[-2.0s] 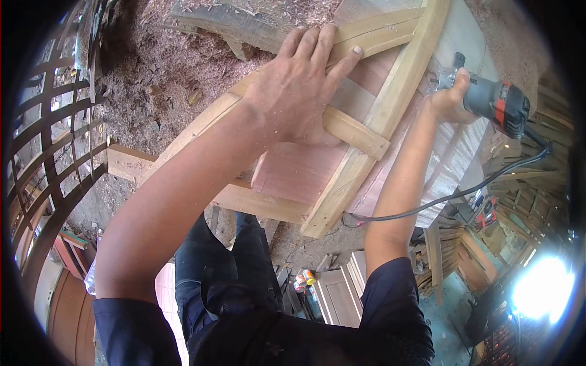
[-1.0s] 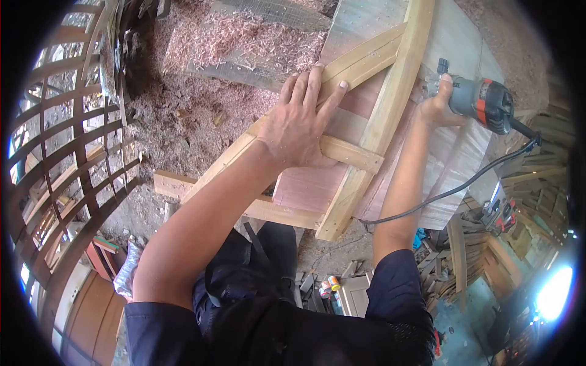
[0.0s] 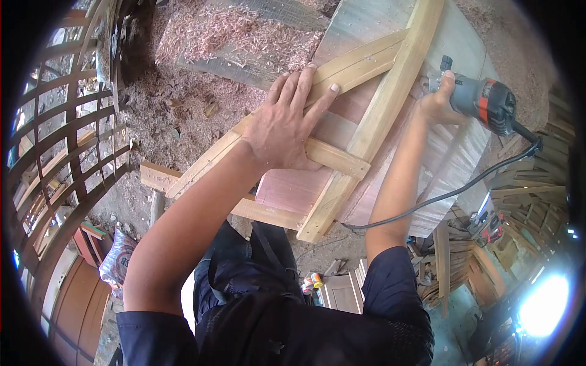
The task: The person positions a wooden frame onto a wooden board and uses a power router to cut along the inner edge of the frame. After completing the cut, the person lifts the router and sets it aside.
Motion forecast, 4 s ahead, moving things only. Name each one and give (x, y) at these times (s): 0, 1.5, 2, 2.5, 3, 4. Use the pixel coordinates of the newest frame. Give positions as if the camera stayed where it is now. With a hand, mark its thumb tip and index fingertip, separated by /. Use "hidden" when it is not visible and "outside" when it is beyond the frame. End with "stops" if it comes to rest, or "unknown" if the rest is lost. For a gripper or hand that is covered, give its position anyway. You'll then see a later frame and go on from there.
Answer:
grey and red corded trim router: (476, 98) (479, 76) (506, 103) (444, 267) (384, 290) (358, 287)
triangular wooden guide frame: (334, 156) (334, 155) (334, 155) (336, 159) (336, 147) (343, 146)
left hand: (323, 159)/(340, 87) (320, 159)/(339, 86) (322, 158)/(332, 85) (324, 165)/(346, 91) (321, 162)/(356, 92) (332, 162)/(369, 88)
right hand: (447, 72)/(461, 82) (451, 53)/(467, 62) (484, 72)/(506, 87) (431, 241)/(461, 237) (372, 278)/(396, 277) (336, 275)/(368, 271)

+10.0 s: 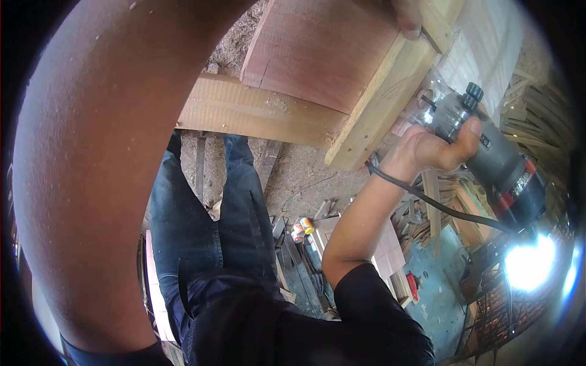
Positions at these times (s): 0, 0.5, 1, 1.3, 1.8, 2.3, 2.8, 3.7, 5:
grey and red corded trim router: (485, 153) (496, 139) (508, 123) (519, 109) (527, 94) (532, 77) (535, 68) hidden hidden
triangular wooden guide frame: (407, 44) (413, 28) (418, 11) (424, 5) (423, 4) (427, 4) outside outside hidden
right hand: (471, 118)/(488, 114) (482, 103)/(494, 101) (492, 88)/(498, 85) (502, 73)/(505, 69) (507, 56)/(517, 64) (514, 38)/(523, 56) (514, 29)/(527, 49) unknown

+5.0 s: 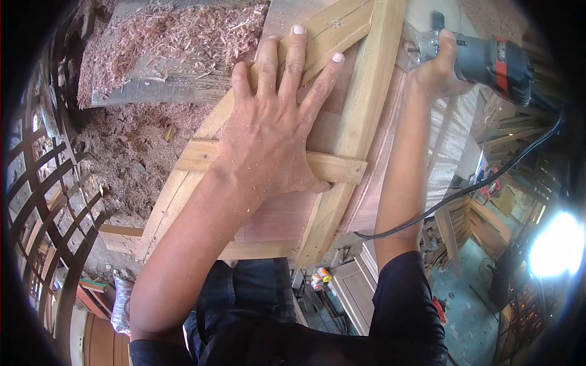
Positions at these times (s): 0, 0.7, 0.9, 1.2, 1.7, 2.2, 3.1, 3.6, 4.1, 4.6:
grey and red corded trim router: (474, 60) (475, 44) (475, 41) (475, 38) (475, 36) stops
right hand: (443, 33)/(470, 47) (445, 17)/(472, 31) (445, 15)/(473, 29) (443, 12)/(471, 27) (445, 11)/(472, 25) (445, 9)/(469, 21) (446, 9)/(470, 21) (447, 9)/(469, 20) (445, 8)/(468, 19) (445, 7)/(462, 15)

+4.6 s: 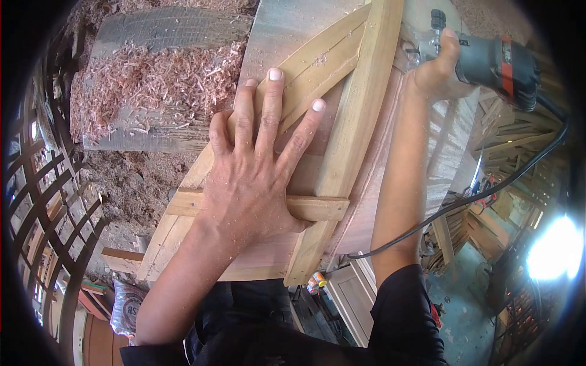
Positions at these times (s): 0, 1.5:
grey and red corded trim router: (479, 61) (479, 48)
right hand: (448, 32)/(466, 41) (444, 20)/(469, 31)

